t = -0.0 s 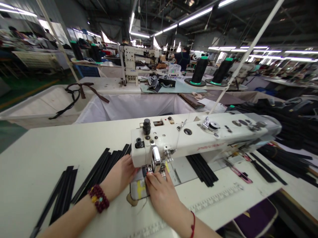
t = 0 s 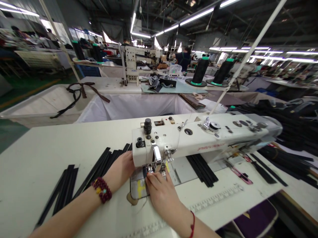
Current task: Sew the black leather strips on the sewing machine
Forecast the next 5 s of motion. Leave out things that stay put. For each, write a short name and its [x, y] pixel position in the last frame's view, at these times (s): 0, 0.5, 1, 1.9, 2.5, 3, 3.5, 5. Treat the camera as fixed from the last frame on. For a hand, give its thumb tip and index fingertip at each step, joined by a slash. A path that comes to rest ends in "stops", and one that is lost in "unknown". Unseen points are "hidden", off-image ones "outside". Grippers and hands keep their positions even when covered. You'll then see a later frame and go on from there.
black leather strip: [146, 172] [119, 170] [144, 205] [149, 195] [150, 194] [148, 180] [147, 172] [142, 169]
left hand: [140, 161]/[145, 160] [110, 163]/[119, 163] [140, 205]/[144, 202] [142, 191]/[147, 178] [143, 199]/[148, 185] [143, 186]/[145, 176] [143, 185]/[144, 178] [140, 165]/[141, 169]
right hand: [149, 184]/[144, 180] [149, 189]/[143, 187] outside [156, 215]/[148, 209] [153, 233]/[151, 221] [151, 204]/[148, 198] [152, 184]/[147, 179] [203, 177]/[202, 175]

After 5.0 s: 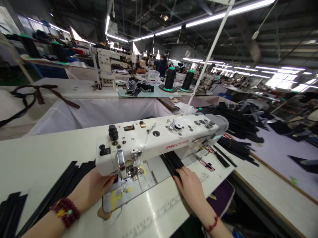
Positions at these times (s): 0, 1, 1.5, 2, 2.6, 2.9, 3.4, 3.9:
black leather strip: [116, 178] [88, 185] stops
black leather strip: [172, 165] [158, 187] [122, 212] [122, 203] [125, 208] [124, 202] [123, 190] [122, 182]
black leather strip: [170, 165] [155, 184] stops
black leather strip: [174, 165] [162, 183] stops
left hand: [113, 175]/[115, 179] [114, 220]/[128, 200] [110, 212]/[121, 195] [115, 201]/[123, 187] [118, 210]/[124, 194] [116, 203]/[123, 189] [117, 194]/[121, 184] [117, 193]/[120, 187]
right hand: [177, 173]/[176, 172] [169, 216]/[165, 213] outside/[122, 236] [128, 227]/[121, 223] outside outside/[124, 230] [125, 211]/[121, 205] [125, 191]/[120, 187]

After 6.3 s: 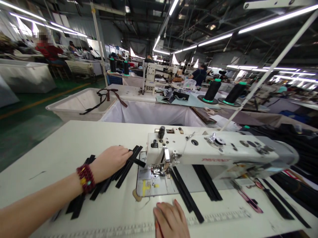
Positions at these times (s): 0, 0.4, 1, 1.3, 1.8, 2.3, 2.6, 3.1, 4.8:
black leather strip: [133, 159] [146, 220] [154, 196] [155, 197] [157, 198] [157, 185] [156, 178] [155, 170] [131, 166]
black leather strip: [181, 190] [181, 190] [181, 190] [181, 190] [181, 190] [181, 190] [181, 190] [181, 190] [151, 198]
right hand: [160, 220]/[154, 213] [147, 237]/[140, 229] [151, 219]/[149, 211] [151, 217]/[149, 210] outside/[151, 229] [148, 218]/[151, 205] [149, 204]/[150, 192] [154, 186]/[150, 180] unknown

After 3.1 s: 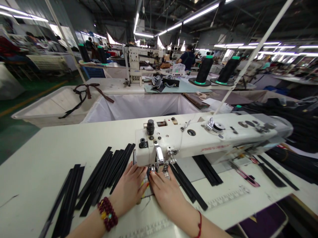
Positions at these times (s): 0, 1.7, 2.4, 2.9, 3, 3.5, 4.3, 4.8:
black leather strip: [149, 173] [114, 179] stops
black leather strip: [182, 183] [152, 197] [151, 195] [151, 195] [152, 194] [151, 180] [150, 173] hidden
left hand: [146, 182]/[148, 174] [143, 192]/[149, 183] [146, 184]/[149, 173] [146, 197]/[151, 184] [146, 195]/[151, 181] [147, 183]/[149, 174] [146, 181]/[147, 176] unknown

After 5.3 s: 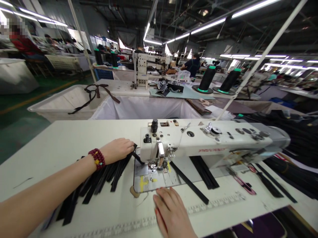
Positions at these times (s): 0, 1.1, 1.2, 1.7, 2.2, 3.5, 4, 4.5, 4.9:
black leather strip: hidden [151, 194] [150, 194] [151, 194] [151, 191] [148, 168] [135, 171] [124, 167] [124, 167]
black leather strip: [189, 182] [189, 182] [189, 182] [189, 182] [189, 182] [189, 182] [191, 184] [149, 203] [150, 195]
right hand: [161, 206]/[154, 198] [156, 216]/[148, 210] [156, 217]/[148, 210] [154, 220]/[149, 210] [150, 225]/[151, 212] [160, 181]/[155, 177] [201, 196]/[202, 200] unknown

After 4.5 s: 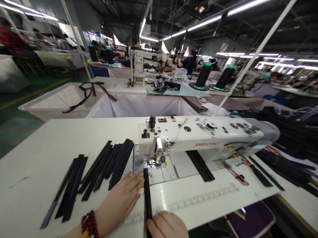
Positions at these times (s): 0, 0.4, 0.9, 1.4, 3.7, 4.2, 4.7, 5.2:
black leather strip: [148, 197] [149, 189] [149, 188] [149, 189] [142, 196] [148, 199] [149, 198] [148, 185]
left hand: [138, 192]/[147, 182] [142, 184]/[148, 173] [140, 182]/[148, 172] [144, 184]/[148, 174] [133, 193]/[138, 185] [140, 194]/[155, 189] [139, 192]/[154, 183] [144, 182]/[148, 171]

